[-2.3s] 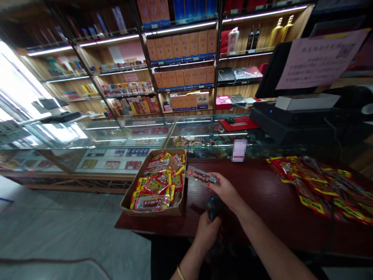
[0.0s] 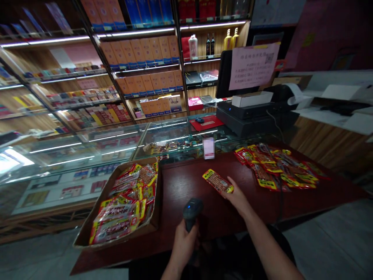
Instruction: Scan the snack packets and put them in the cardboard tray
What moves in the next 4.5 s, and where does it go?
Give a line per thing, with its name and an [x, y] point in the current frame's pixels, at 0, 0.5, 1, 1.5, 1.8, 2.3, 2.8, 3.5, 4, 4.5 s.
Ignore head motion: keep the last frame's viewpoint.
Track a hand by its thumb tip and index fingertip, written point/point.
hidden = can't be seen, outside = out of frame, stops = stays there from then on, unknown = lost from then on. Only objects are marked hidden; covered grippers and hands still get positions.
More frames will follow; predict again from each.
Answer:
black handheld barcode scanner: [192, 211] [200, 210] [197, 208] [186, 222] [186, 210] [191, 207] [194, 210] [196, 213] [189, 214] [193, 208]
yellow-ended spicy stick packet: [218, 183] [211, 188] [210, 188] [140, 189] [119, 199] stops
yellow-ended spicy stick packet: hidden hidden hidden hidden hidden [242, 177] [224, 185] [219, 187] [145, 177] [130, 188]
left hand: [199, 221]/[197, 224] [207, 224]/[205, 226] [202, 222]/[201, 222] [196, 220]/[195, 219] [196, 217]/[194, 219] [198, 217]/[196, 219] [202, 223]/[198, 226] [199, 230]/[200, 228] [198, 221]/[196, 220] [199, 221]/[197, 221]
right hand: [221, 189]/[226, 176] [219, 194]/[222, 186] [219, 193]/[223, 182] [144, 191]/[148, 179] [175, 180]/[174, 172] [238, 188]/[240, 180] [229, 194]/[228, 183] [224, 195]/[221, 182] [144, 190]/[145, 170] [219, 168]/[226, 160]

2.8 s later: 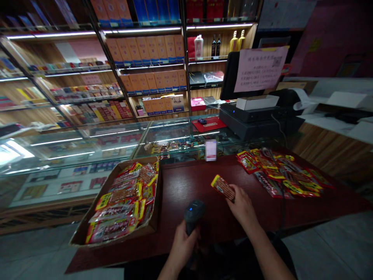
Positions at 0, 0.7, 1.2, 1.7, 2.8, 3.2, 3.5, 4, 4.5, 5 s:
black handheld barcode scanner: [194, 213] [196, 216] [188, 217] [193, 212] [201, 215] [207, 215] [201, 218] [205, 222] [207, 223] [212, 216]
yellow-ended spicy stick packet: [224, 188] [220, 191] [145, 177] [130, 187] stops
small red square snack packet: hidden hidden hidden hidden [232, 186] [227, 190] [227, 187] [224, 190] stops
left hand: [201, 227]/[198, 230] [199, 234]/[199, 232] [197, 226]/[196, 224] [199, 225]/[197, 225] [206, 231]/[204, 230] [211, 235]/[210, 230] [205, 239]/[206, 235] [205, 241]/[208, 238] [207, 243]/[209, 239] [210, 235]/[214, 230]
right hand: [230, 198]/[229, 187] [225, 200]/[222, 186] [144, 191]/[145, 170] [221, 171]/[228, 163] [232, 191]/[234, 177] [232, 194]/[229, 187] [228, 192]/[229, 186] [228, 191]/[225, 188] stops

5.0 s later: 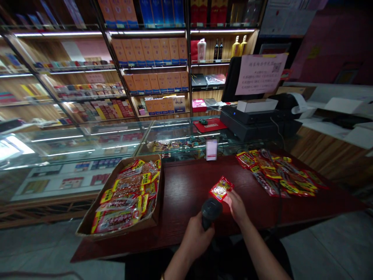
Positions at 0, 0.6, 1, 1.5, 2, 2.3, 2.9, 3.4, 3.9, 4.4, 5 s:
black handheld barcode scanner: [211, 211] [191, 208] [186, 213] [194, 207] [195, 208] [195, 209] [196, 210] [198, 212] [194, 208] stops
small red square snack packet: [221, 189] [176, 178] [134, 181] [134, 181] [134, 181] [134, 181] [134, 181] [134, 181] [134, 181] hidden hidden
small red square snack packet: hidden hidden hidden [245, 160] [225, 184] [222, 186] [213, 185] [212, 186] [179, 174] [134, 172] [134, 172]
clear snack packet with dark lettering: [264, 182] [264, 182] [264, 182] [264, 182] [264, 182] [264, 182] [264, 182] [264, 182] [264, 182] [264, 182] [250, 180]
left hand: [209, 228]/[213, 223] [196, 220]/[196, 220] [195, 221]/[193, 220] [197, 222]/[196, 223] [199, 224]/[197, 224] [199, 225]/[198, 224] [200, 225]/[199, 226] [199, 230]/[200, 228] [198, 222]/[198, 220] stops
right hand: [225, 190]/[222, 188] [176, 174]/[174, 169] [148, 170]/[146, 163] [236, 162]/[244, 158] [227, 190]/[228, 184] [227, 193]/[225, 179] [214, 189]/[214, 185] [214, 190]/[213, 186] [183, 172]/[181, 165] [174, 166]/[170, 160] [247, 181]/[249, 174]

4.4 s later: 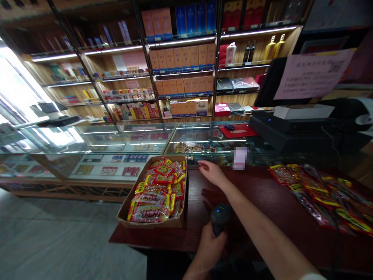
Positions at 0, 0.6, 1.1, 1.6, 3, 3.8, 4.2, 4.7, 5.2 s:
black handheld barcode scanner: [220, 216] [221, 214] [222, 216] [222, 214] [226, 223] [226, 223] [222, 222] [221, 224] [222, 218]
clear snack packet with dark lettering: [315, 208] [292, 198] [279, 195] [278, 195] [251, 210] [252, 208] [212, 189] [162, 164] [162, 164]
left hand: [226, 232]/[226, 231] [228, 232]/[226, 231] [230, 232]/[226, 230] [231, 231]/[226, 230] [229, 243]/[228, 241] [229, 243]/[229, 239] [229, 240]/[229, 234] [227, 242]/[227, 234] [231, 234]/[226, 233]
right hand: [202, 169]/[198, 162] [286, 199]/[289, 190] [285, 199]/[281, 190] [283, 200]/[283, 195] [259, 216]/[251, 206] [259, 214]/[255, 203] [216, 191]/[212, 185] [180, 162]/[178, 155] [272, 179]/[281, 174]

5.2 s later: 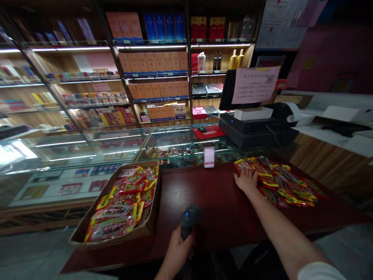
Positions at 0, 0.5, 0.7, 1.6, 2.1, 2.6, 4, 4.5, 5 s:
black handheld barcode scanner: [189, 219] [190, 219] [191, 219] [202, 220] [197, 217] [187, 221] [192, 216] [195, 219] [193, 215]
yellow-ended spicy stick packet: [246, 167] [222, 193] [223, 194] [222, 194] [226, 194] [138, 174] [128, 176] stops
yellow-ended spicy stick packet: hidden hidden hidden hidden hidden hidden [231, 192] [219, 194] [212, 190]
small red square snack packet: hidden [243, 168] [243, 168] [243, 168] [243, 168] [243, 168] [225, 200] stops
left hand: [196, 232]/[193, 233] [196, 234]/[194, 234] [197, 234]/[194, 235] [204, 241]/[203, 238] [200, 234]/[198, 232] [195, 230]/[195, 228] [198, 231]/[196, 230] [200, 235]/[197, 233] [197, 231]/[196, 229]
right hand: [235, 174]/[243, 169] [227, 198]/[230, 189] [226, 199]/[231, 188] [230, 202]/[226, 191] [228, 199]/[229, 189] [144, 175]/[147, 161] [234, 196]/[237, 187] [222, 203]/[218, 188] [210, 194]/[209, 182]

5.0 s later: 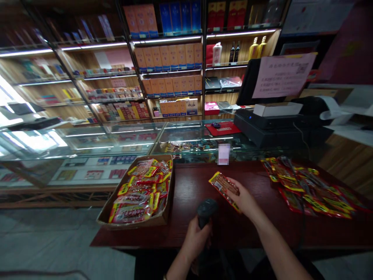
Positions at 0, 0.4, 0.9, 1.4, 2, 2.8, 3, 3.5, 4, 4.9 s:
black handheld barcode scanner: [206, 210] [202, 217] [205, 211] [208, 212] [213, 217] [210, 218] [208, 218] [203, 213] [204, 209] [205, 208]
yellow-ended spicy stick packet: [226, 187] [151, 175] [141, 185] stops
small red square snack packet: [239, 199] [240, 199] [239, 196] [238, 192] [237, 188] [234, 186] [232, 186] [176, 170] hidden hidden
left hand: [210, 226]/[210, 224] [210, 227]/[208, 224] [211, 225]/[209, 224] [212, 228]/[210, 226] [215, 230]/[212, 230] [214, 235]/[212, 238] [212, 236]/[211, 236] [211, 223]/[209, 223] [211, 221]/[208, 223] [212, 220]/[208, 222]
right hand: [224, 191]/[223, 179] [155, 174]/[154, 160] [242, 198]/[248, 194] [242, 197]/[240, 192] [234, 191]/[234, 188] [235, 192]/[236, 191] [235, 192]/[236, 191] [182, 167]/[182, 166] [195, 165]/[194, 160] [251, 189]/[251, 182]

